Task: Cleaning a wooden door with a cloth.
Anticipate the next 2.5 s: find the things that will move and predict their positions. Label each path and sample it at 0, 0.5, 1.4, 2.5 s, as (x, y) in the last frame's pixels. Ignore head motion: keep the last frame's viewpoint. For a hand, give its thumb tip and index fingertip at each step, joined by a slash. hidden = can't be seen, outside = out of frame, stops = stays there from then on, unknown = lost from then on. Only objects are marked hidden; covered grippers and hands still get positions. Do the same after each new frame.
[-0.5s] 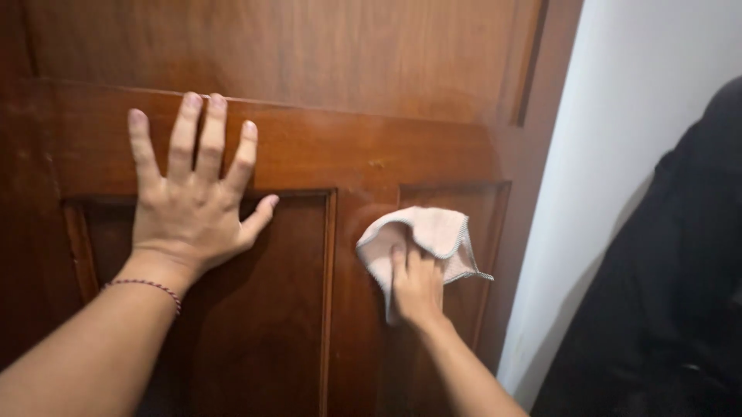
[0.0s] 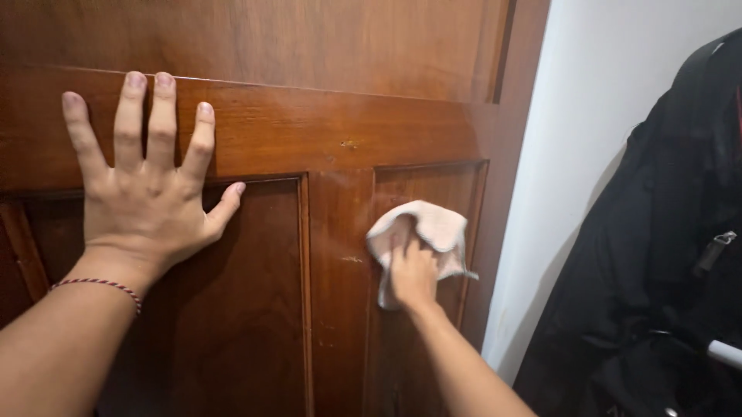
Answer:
pale pink cleaning cloth: (419, 237) (422, 228) (386, 235) (429, 227)
right hand: (395, 232)/(410, 222) (402, 222)/(414, 215) (377, 246)/(387, 223) (411, 229)/(422, 218)

